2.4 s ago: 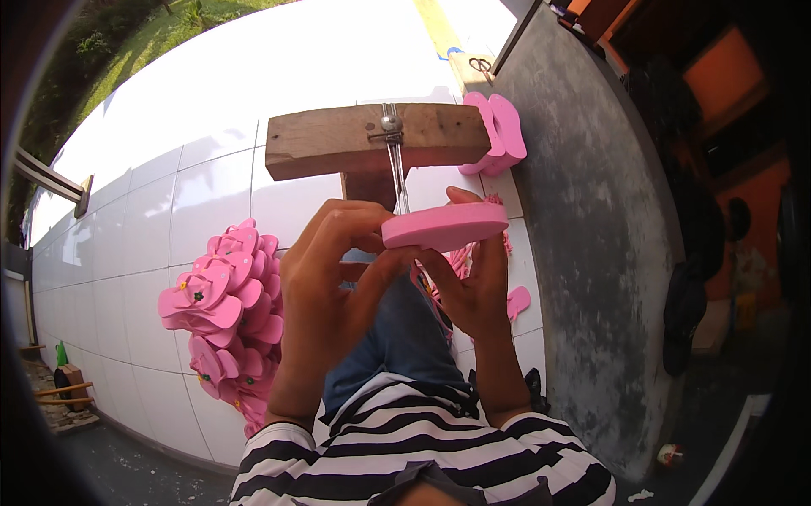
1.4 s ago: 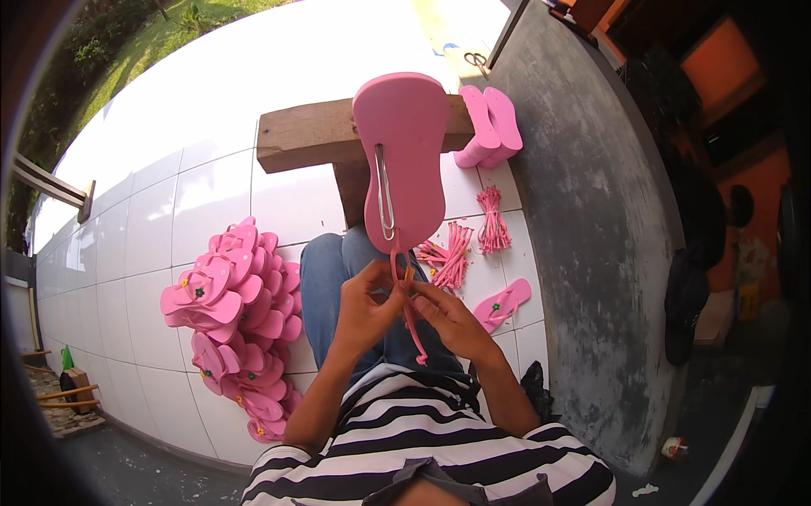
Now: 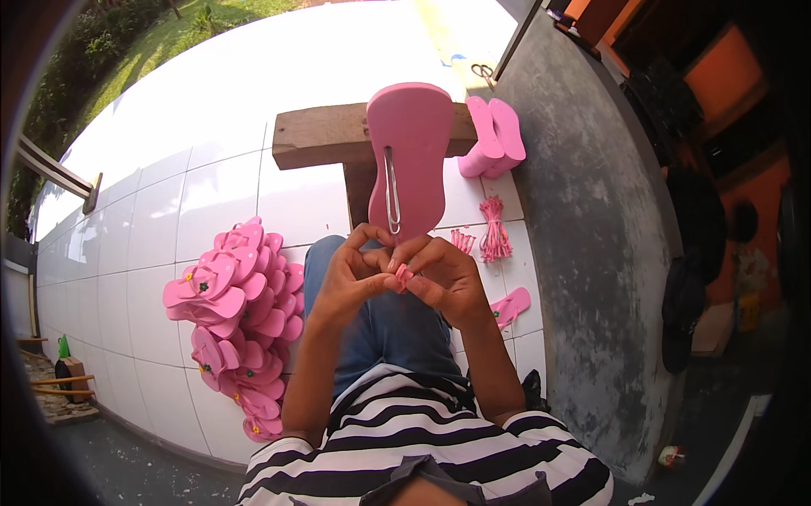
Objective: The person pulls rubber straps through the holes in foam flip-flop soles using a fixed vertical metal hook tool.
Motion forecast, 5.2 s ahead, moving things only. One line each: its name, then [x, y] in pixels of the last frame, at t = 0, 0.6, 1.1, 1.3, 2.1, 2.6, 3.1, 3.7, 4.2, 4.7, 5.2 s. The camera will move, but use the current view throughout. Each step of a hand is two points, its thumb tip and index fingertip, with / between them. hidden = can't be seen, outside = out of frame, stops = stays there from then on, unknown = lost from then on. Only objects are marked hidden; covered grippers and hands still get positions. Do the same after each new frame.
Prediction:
pink foam flip-flop sole: [409, 158] [411, 154] [418, 168] [415, 196] [417, 252] [390, 314] [381, 296] [389, 309] [389, 309] [388, 307] [387, 278]
pink strap with yellow flower: [402, 276] [390, 269] [395, 263] [419, 235] [391, 350] [410, 377] [403, 383] [391, 378] [391, 380] [390, 377] [373, 323]
left hand: [394, 273]/[385, 235] [378, 107]/[372, 101] [394, 166]/[386, 153] [386, 202]/[382, 181] [430, 254]/[433, 243] [381, 281]/[378, 274] [361, 265]/[368, 257] [380, 276]/[388, 272] [383, 275]/[389, 273] [376, 269]/[382, 264] [389, 291]/[374, 261]
right hand: [413, 279]/[410, 270] [417, 229]/[414, 231] [415, 207]/[406, 213] [430, 224]/[439, 210] [398, 265]/[401, 225] [376, 327]/[391, 319] [396, 360]/[396, 350] outside outside outside [401, 292]/[408, 249]

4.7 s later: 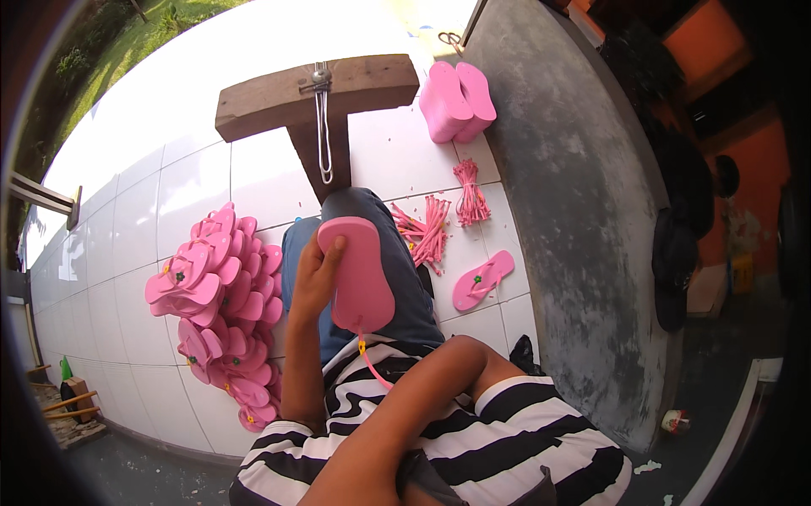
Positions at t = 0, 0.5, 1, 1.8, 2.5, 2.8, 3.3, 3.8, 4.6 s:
pink foam flip-flop sole: [357, 275] [341, 239] [317, 219] [319, 168] [307, 130] [307, 130] [307, 130] [311, 123] [327, 175]
pink strap with yellow flower: [364, 348] [330, 287] [328, 287] [322, 285] [334, 246] [374, 237] [347, 217] [333, 205] [352, 255]
left hand: [340, 235]/[348, 231] [342, 251]/[324, 220] [351, 234]/[290, 209] [343, 173]/[298, 143] [357, 281]/[362, 271] [377, 253]/[375, 242] [316, 209]/[294, 185] [318, 90]/[309, 70] [307, 148]/[303, 140]
right hand: outside [361, 253]/[362, 207] [351, 215]/[360, 185] [351, 197]/[365, 179] [361, 308]/[363, 303] [421, 226]/[411, 224] [374, 168]/[358, 186] [358, 170]/[350, 196] [358, 140]/[329, 136]

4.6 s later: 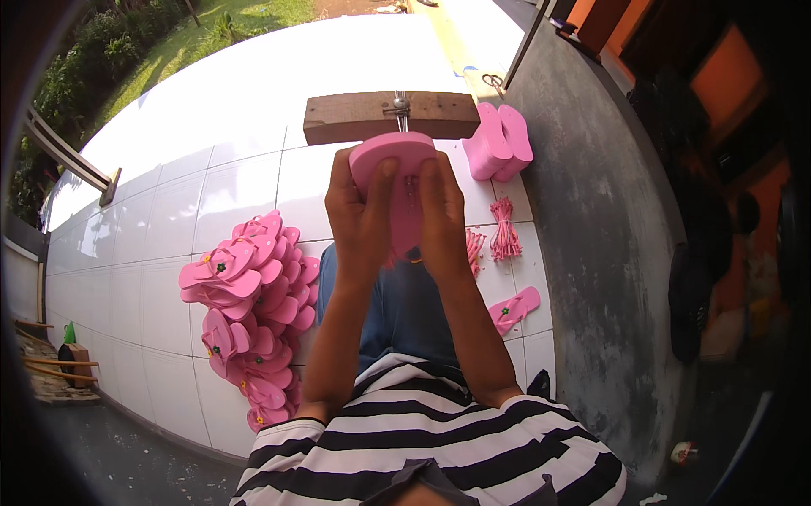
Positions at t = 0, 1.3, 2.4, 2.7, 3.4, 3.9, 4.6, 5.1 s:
pink foam flip-flop sole: [397, 187] [447, 278] [442, 296] [426, 270] [455, 222] [423, 227] [191, 334] [206, 325]
pink strap with yellow flower: [411, 258] [432, 269] [454, 267] [425, 245] [474, 200] [428, 233] [176, 338] [195, 322]
pink flip-flop with green flower: [513, 310] [513, 310] [510, 316] [511, 308] [480, 285] [436, 275] [204, 336] [218, 327]
left hand: [385, 162]/[379, 156] [430, 275]/[434, 261] [408, 338]/[406, 318] [422, 329]/[421, 304] [440, 280]/[442, 242] [413, 324]/[418, 285] [204, 339]/[205, 334] [228, 341]/[213, 350]
right hand: [426, 161]/[400, 156] [445, 278]/[449, 259] [484, 318]/[523, 327] [479, 320]/[521, 320] [477, 351]/[510, 301] [424, 324]/[460, 273] [368, 335]/[363, 298] [399, 297]/[390, 287]

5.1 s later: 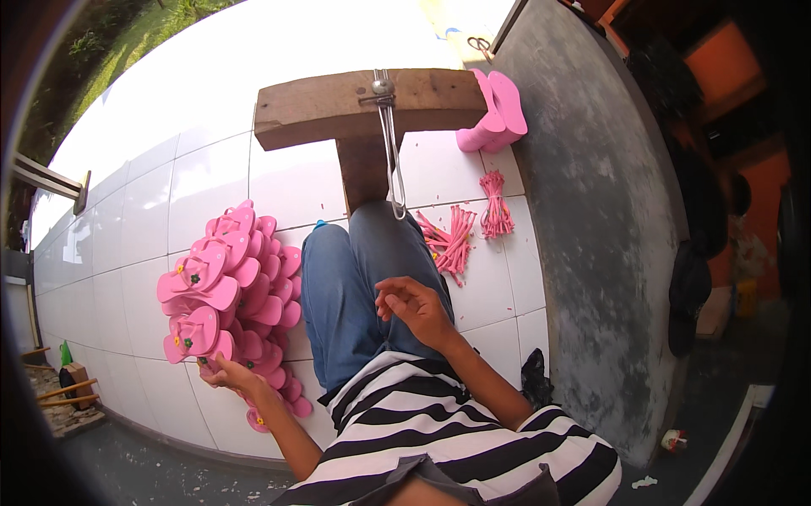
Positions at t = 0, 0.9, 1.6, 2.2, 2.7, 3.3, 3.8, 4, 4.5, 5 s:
pink foam flip-flop sole: [507, 104] [503, 103] [496, 131] [400, 283] [397, 229] [380, 129] [374, 142] [378, 145] [392, 156] [383, 147]
pink foam flip-flop sole: hidden hidden hidden [511, 91] [511, 91] [511, 91] [511, 91] [511, 91] [505, 94] [517, 126]
left hand: [215, 350]/[202, 359] [318, 108]/[323, 87] [308, 203]/[294, 174] [392, 302]/[382, 280] [391, 254]/[367, 246] [377, 141]/[345, 97] [391, 104]/[363, 61] [396, 108]/[374, 69] [425, 118]/[385, 78] [403, 101]/[373, 57]
right hand: [389, 298]/[378, 287] [477, 131]/[495, 123] [501, 175]/[491, 175] [412, 321]/[449, 265] [417, 251]/[434, 224] [408, 152]/[431, 113] [407, 215]/[395, 218] [489, 149]/[492, 150] [509, 129]/[529, 126] [520, 150]/[501, 147]

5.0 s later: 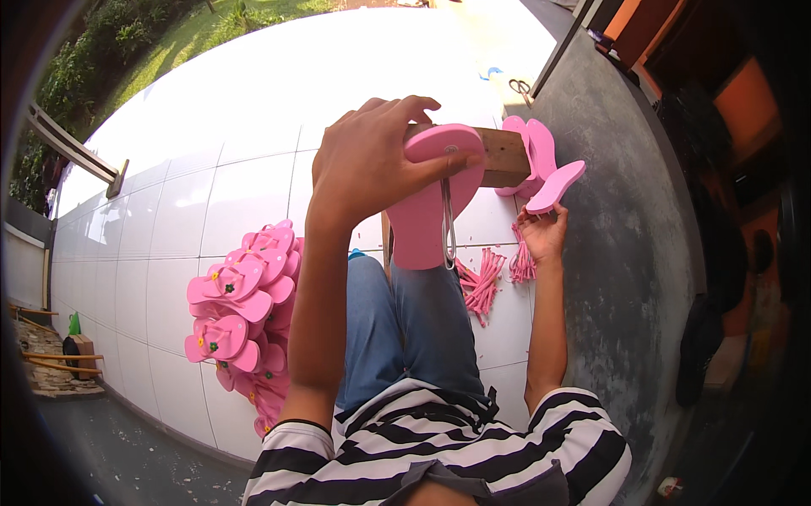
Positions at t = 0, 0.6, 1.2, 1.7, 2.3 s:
pink foam flip-flop sole: [555, 187] [495, 362] [467, 275] [462, 268] [460, 263]
left hand: [457, 157]/[432, 110] [437, 331]/[450, 311] [424, 284]/[410, 263] [444, 280]/[422, 252] [427, 280]/[413, 262]
right hand: [555, 202]/[537, 198] [446, 328]/[504, 287] [458, 282]/[483, 259] [467, 285]/[488, 239] [464, 285]/[479, 258]

